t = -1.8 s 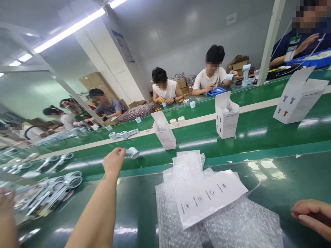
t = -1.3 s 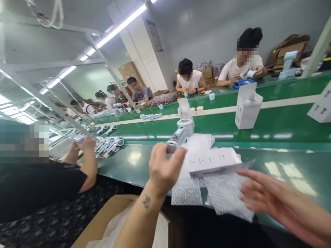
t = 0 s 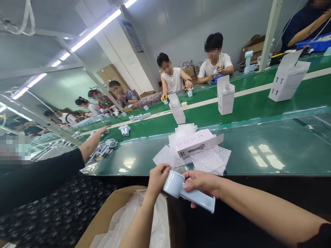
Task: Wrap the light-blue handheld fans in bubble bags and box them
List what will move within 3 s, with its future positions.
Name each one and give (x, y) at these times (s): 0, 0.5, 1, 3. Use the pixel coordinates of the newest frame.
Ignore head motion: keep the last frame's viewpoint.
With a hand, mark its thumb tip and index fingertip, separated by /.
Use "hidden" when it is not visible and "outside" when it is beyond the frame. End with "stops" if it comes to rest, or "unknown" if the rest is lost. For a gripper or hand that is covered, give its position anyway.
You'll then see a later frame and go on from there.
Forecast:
light-blue handheld fan: (187, 191) (186, 183) (187, 182) (234, 97)
clear bubble bag: (165, 158) (168, 153) (165, 167) (201, 103)
left hand: (168, 167)/(170, 168) (167, 175)/(170, 174) (170, 176)/(172, 175) (227, 86)/(225, 83)
right hand: (187, 188)/(183, 179) (177, 176)/(181, 171) (178, 173)/(181, 168) outside

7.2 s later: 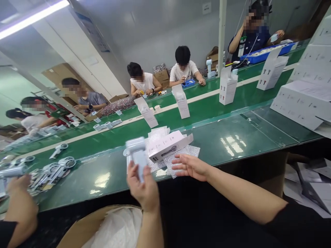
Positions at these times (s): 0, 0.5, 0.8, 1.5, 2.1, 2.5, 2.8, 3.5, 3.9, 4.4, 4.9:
light-blue handheld fan: (139, 156) (190, 159) (184, 159) (216, 150) (208, 158) (213, 158) (216, 163) (228, 161) (225, 162) (229, 152) hidden
clear bubble bag: (185, 158) (185, 158) (185, 158) (176, 157) (188, 152) (194, 142) (199, 149) (208, 140) (210, 140) (213, 134) (218, 134)
white fan box: (168, 146) (163, 138) (154, 137) (172, 143) stops
left hand: (151, 171)/(139, 163) (158, 148)/(154, 138) (154, 147)/(147, 140) (192, 151)/(193, 152) (187, 149)/(183, 153) (194, 154)/(198, 152) (195, 154)/(196, 154) (215, 156)/(219, 157) (213, 151)/(215, 149) (220, 141)/(214, 134) (216, 146)/(218, 141)
right hand: (179, 157)/(176, 159) (184, 152)/(186, 153) (179, 153)/(181, 154) (216, 146)/(212, 144) (204, 156)/(200, 153) (208, 153)/(204, 146) (211, 155)/(214, 154) (221, 149)/(225, 151) (220, 149)/(222, 150) (223, 144)/(224, 144) unknown

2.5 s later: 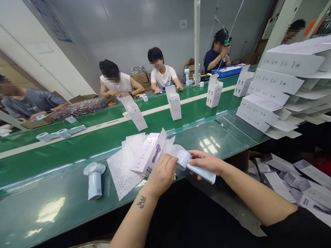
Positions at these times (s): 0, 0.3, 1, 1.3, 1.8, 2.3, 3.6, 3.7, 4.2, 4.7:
light-blue handheld fan: (194, 166) (197, 171) (208, 167) (205, 168) (208, 158) hidden (196, 123) (193, 115) (193, 110) (210, 115)
clear bubble bag: (174, 153) (180, 159) (189, 150) (190, 149) (193, 143) (196, 142) (205, 118) (204, 110) (206, 103) (223, 110)
white fan box: hidden hidden hidden hidden hidden hidden (255, 106) (237, 110) (198, 136) (201, 135)
left hand: (175, 164)/(179, 162) (176, 163)/(178, 163) (196, 164)/(199, 165) (194, 159)/(196, 156) (200, 148)/(194, 141) (197, 152)/(198, 147) (190, 114)/(182, 116) (186, 107)/(178, 109) (177, 104)/(181, 104) (212, 124)/(211, 112)
right hand: (189, 162)/(185, 154) (192, 162)/(195, 161) (201, 156)/(205, 157) (201, 156)/(202, 156) (203, 151)/(203, 150) unknown

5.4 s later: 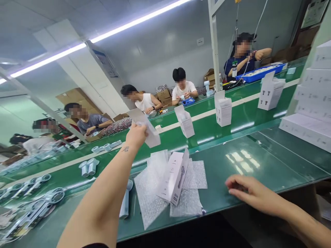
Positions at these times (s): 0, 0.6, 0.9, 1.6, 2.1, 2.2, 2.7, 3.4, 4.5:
light-blue handheld fan: (126, 198) (126, 198) (122, 196) (251, 184) (225, 187) (229, 192) (232, 191) (244, 204) (238, 153)
clear bubble bag: (187, 205) (187, 205) (187, 205) (189, 197) (195, 196) (198, 175) (209, 170) (218, 175) (235, 159)
white fan box: (147, 130) (130, 143) (162, 131) stops
left hand: (146, 134)/(146, 133) (126, 150)/(124, 147) (127, 205)/(121, 210) (208, 176)/(202, 175) (201, 175)/(200, 177) (196, 169)/(196, 173) (203, 179)/(207, 176) (222, 192)/(218, 179) (230, 157)/(228, 156)
right hand: (231, 191)/(229, 191) (210, 192)/(211, 195) (207, 211)/(207, 213) (247, 175)/(244, 174) (221, 182)/(214, 178) (222, 186)/(219, 182) (225, 180)/(223, 176) (235, 189)/(233, 187) (244, 137)/(240, 138)

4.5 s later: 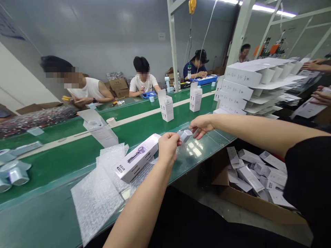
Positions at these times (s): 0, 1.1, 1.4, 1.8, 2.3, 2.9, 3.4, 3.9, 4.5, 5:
light-blue handheld fan: (185, 135) (176, 135) (168, 129) (174, 118) (178, 130) hidden hidden hidden hidden hidden
light-blue handheld fan: (3, 182) (3, 182) (3, 182) (3, 182) (3, 182) (3, 182) (3, 182) (19, 159) (109, 198) outside
clear bubble bag: (182, 138) (176, 134) (167, 128) (174, 116) (179, 127) hidden hidden hidden hidden hidden
white fan box: hidden (230, 115) (221, 117) (182, 143) (181, 145) (73, 128) (60, 143) stops
left hand: (179, 138)/(177, 137) (172, 130)/(168, 132) (165, 124)/(159, 126) (167, 116)/(161, 115) (183, 141)/(180, 129) (71, 134)/(69, 133) (44, 146)/(41, 141) (30, 166)/(33, 168) (100, 238)/(101, 229) (92, 235)/(100, 236)
right hand: (189, 123)/(187, 125) (229, 117)/(236, 116) (224, 123)/(226, 125) (189, 140)/(189, 137) (184, 143)/(182, 133) (179, 148)/(181, 147) unknown

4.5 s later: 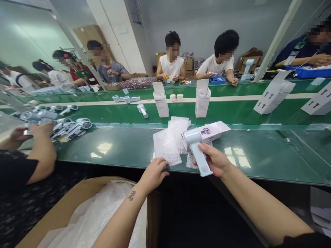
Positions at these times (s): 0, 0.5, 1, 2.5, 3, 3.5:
light-blue handheld fan: (198, 151) (189, 182) (179, 167) (179, 167) (166, 156) (156, 159)
clear bubble bag: (167, 148) (163, 146) (165, 140) (150, 156) (149, 145) (138, 156)
left hand: (169, 170)/(170, 165) (164, 165)/(167, 169) (163, 155)/(160, 157) (169, 169)/(174, 167) (155, 160)/(154, 152) (148, 157)/(146, 151)
right hand: (196, 145)/(192, 147) (189, 175)/(182, 171) (178, 164)/(177, 159) (173, 159)/(173, 155) (164, 149)/(162, 151) (154, 150)/(155, 151)

